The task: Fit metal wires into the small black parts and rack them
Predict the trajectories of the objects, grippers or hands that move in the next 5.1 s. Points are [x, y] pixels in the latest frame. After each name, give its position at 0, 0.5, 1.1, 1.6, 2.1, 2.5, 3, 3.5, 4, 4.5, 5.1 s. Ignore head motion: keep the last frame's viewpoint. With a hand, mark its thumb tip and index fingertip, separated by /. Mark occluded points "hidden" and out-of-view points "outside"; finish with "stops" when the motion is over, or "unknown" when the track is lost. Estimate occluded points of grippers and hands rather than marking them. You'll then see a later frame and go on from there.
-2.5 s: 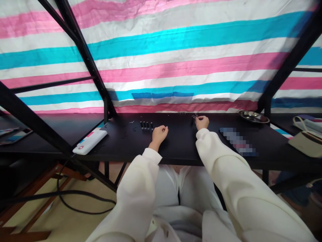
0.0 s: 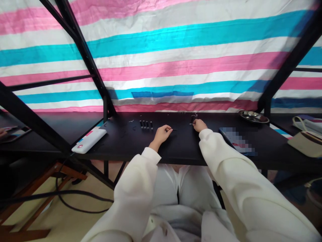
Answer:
small black bolt: [173, 130] [173, 127] [173, 128] [175, 129] [177, 130] [177, 130] [176, 130] [176, 130] [176, 131] [157, 124] [155, 124]
small silver nut: [192, 124] [179, 128] [178, 128] [179, 128] [180, 130] [180, 130] [179, 130] hidden hidden hidden hidden
left hand: [172, 130]/[171, 130] [171, 128]/[171, 127] [171, 128]/[170, 128] [173, 129]/[172, 129] [175, 131]/[174, 130] [175, 132]/[174, 131] [174, 130]/[173, 128] [175, 129]/[174, 128] [178, 134]/[175, 133] [160, 127]/[158, 127] [157, 128]/[155, 130]
right hand: [193, 125]/[193, 124] [181, 130]/[181, 130] [182, 129]/[181, 129] [181, 129]/[180, 129] [179, 135]/[178, 121] [179, 136]/[178, 120] [179, 136]/[176, 122] [176, 134]/[175, 131] [175, 135]/[177, 136] stops

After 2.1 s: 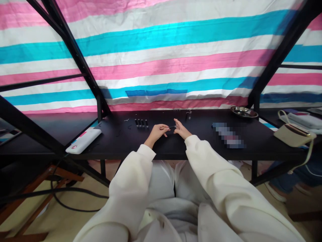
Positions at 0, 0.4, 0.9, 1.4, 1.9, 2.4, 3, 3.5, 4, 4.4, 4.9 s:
small black bolt: [171, 127] [171, 127] [171, 127] [171, 127] [171, 128] [152, 122] stops
small silver nut: [175, 127] [175, 127] [174, 127] hidden hidden hidden hidden [151, 126] stops
small black bolt: hidden hidden hidden hidden hidden hidden [187, 117] [187, 117] [186, 117] [177, 122] [167, 124]
left hand: [170, 129]/[169, 128] [170, 129]/[168, 128] [169, 127]/[168, 126] [169, 127]/[168, 125] [172, 132]/[170, 131] [155, 125]/[153, 126] [152, 127]/[150, 128] [163, 126]/[160, 131] [165, 128]/[162, 132] [168, 128]/[167, 123] [166, 124]/[166, 123]
right hand: [173, 132]/[172, 118] [173, 133]/[172, 118] [173, 133]/[171, 120] [171, 132]/[169, 129] [170, 133]/[171, 134] [171, 132]/[170, 133] [171, 132]/[170, 133] [185, 126]/[188, 124] [184, 119]/[189, 118] [175, 126]/[177, 127] [171, 127]/[169, 126]

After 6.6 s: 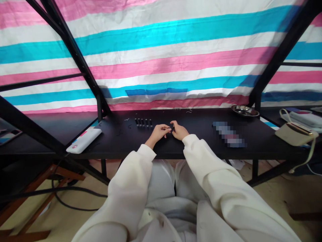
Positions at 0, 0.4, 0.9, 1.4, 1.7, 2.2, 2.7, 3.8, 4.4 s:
small black bolt: [172, 127] [169, 124] [158, 124] hidden hidden hidden hidden hidden [158, 121]
left hand: [171, 130]/[170, 129] [166, 123]/[165, 125] [144, 120]/[148, 122] [154, 121]/[156, 124] [172, 133]/[175, 131] [175, 134]/[175, 128] [175, 134]/[175, 128] [171, 135]/[174, 130] [159, 123]/[162, 122]
right hand: [174, 131]/[170, 123] [170, 126]/[169, 125] [156, 126]/[156, 126] [160, 129]/[161, 126] [173, 133]/[172, 128] [176, 133]/[175, 127] unknown

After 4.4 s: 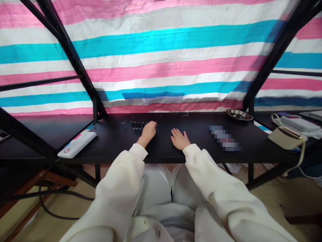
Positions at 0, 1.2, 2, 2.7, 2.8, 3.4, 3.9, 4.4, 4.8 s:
small black bolt: [155, 124] [168, 128] [167, 128] [167, 128] [167, 128] [166, 128] [167, 126] [167, 128] [167, 131]
left hand: [156, 126]/[158, 126] [166, 126]/[165, 129] [164, 126]/[165, 132] [165, 126]/[165, 131] [164, 126]/[165, 132] [163, 124]/[163, 133] [166, 127]/[164, 128] [167, 128]/[166, 129] [166, 130]/[167, 129]
right hand: [172, 137]/[171, 130] [171, 124]/[172, 128] [170, 124]/[171, 128] [170, 124]/[171, 128] [170, 124]/[171, 128] [170, 124]/[171, 128] [176, 122]/[176, 122] [166, 132]/[167, 131] [164, 135]/[168, 137]

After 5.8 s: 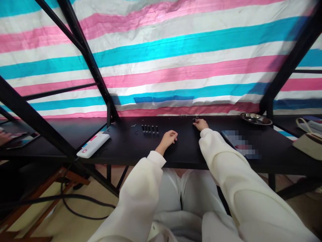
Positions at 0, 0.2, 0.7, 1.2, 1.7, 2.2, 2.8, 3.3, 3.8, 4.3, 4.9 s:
small black bolt: [157, 128] [157, 128] [157, 128] [164, 130] [171, 131] [180, 133] [180, 131] [179, 132] stops
small silver nut: [157, 132] [157, 132] hidden hidden hidden [183, 133] [183, 131] [183, 132] [183, 132] stops
left hand: [178, 134]/[177, 136] [178, 135]/[178, 136] [168, 131]/[167, 126] unknown
right hand: [194, 124]/[194, 123] [196, 125]/[195, 124] [196, 131]/[197, 129] [185, 135]/[186, 137] [181, 134]/[182, 134] [183, 131]/[184, 133] [183, 131]/[184, 132] [183, 131]/[184, 132] [183, 131]/[184, 132] [182, 132]/[184, 131] [182, 135]/[181, 135]

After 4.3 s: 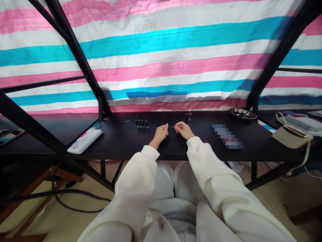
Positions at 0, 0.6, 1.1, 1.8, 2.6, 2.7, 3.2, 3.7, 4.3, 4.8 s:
small black bolt with nut: [146, 124] [146, 124] [146, 124] [146, 124] [146, 124] [146, 124] [146, 124] [146, 124] [147, 124] [159, 124]
small black bolt: [170, 127] [171, 128] [174, 130] [187, 117] stops
small silver nut: [175, 127] [174, 128] hidden hidden [189, 119] [189, 120] [189, 120] hidden hidden hidden
left hand: [168, 124]/[168, 134] [171, 128]/[169, 129] [169, 128]/[169, 128] [168, 130]/[169, 131] [168, 130]/[170, 131] [168, 130]/[169, 131] [168, 130]/[170, 131] [156, 125]/[145, 119] [156, 125]/[143, 121] [161, 121]/[160, 121]
right hand: [174, 127]/[176, 126] [174, 130]/[174, 130] [173, 131]/[175, 132] [188, 121]/[188, 121] [187, 121]/[188, 121] [188, 121]/[189, 121] [188, 121]/[191, 121] [185, 128]/[188, 128] [176, 127]/[179, 132] [175, 125]/[178, 131]

